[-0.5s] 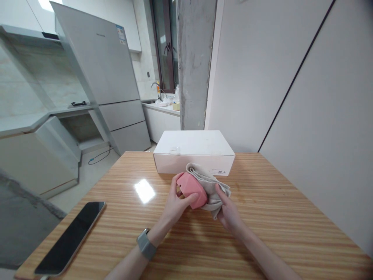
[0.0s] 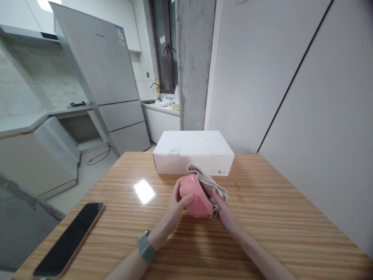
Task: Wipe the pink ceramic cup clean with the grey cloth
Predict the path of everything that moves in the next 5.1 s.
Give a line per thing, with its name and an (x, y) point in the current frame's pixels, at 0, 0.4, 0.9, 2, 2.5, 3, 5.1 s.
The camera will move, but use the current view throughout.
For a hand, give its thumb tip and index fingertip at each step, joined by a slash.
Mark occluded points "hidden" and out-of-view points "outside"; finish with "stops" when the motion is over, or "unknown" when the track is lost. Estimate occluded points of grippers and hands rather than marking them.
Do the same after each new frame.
pink ceramic cup: (196, 196) (197, 195) (193, 193) (194, 190) (193, 189) (191, 186) (221, 191)
grey cloth: (211, 185) (211, 186) (209, 190) (212, 189) (211, 189) (208, 188) (277, 249)
left hand: (192, 193)/(189, 178) (204, 206)/(191, 176) (197, 193)/(186, 177) (199, 196)/(184, 177) (195, 190)/(178, 172) (198, 193)/(179, 173) (230, 206)/(208, 166)
right hand: (211, 184)/(203, 181) (211, 182)/(199, 182) (208, 186)/(197, 185) (212, 184)/(201, 184) (211, 184)/(200, 184) (211, 185)/(201, 184) (283, 233)/(279, 209)

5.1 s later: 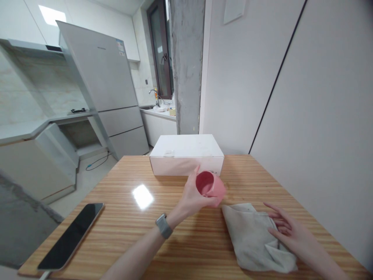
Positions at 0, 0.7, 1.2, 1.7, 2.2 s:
pink ceramic cup: (210, 188) (240, 191) (236, 192) (232, 191) (232, 191)
left hand: (217, 201)/(199, 167) (250, 209)/(239, 175) (236, 196)/(233, 181) (186, 236)/(183, 250) (189, 239)/(187, 252)
right hand: (268, 226)/(266, 205) (284, 228)/(278, 214) (269, 221)/(263, 206) (184, 241)/(188, 253) (187, 245)/(192, 258)

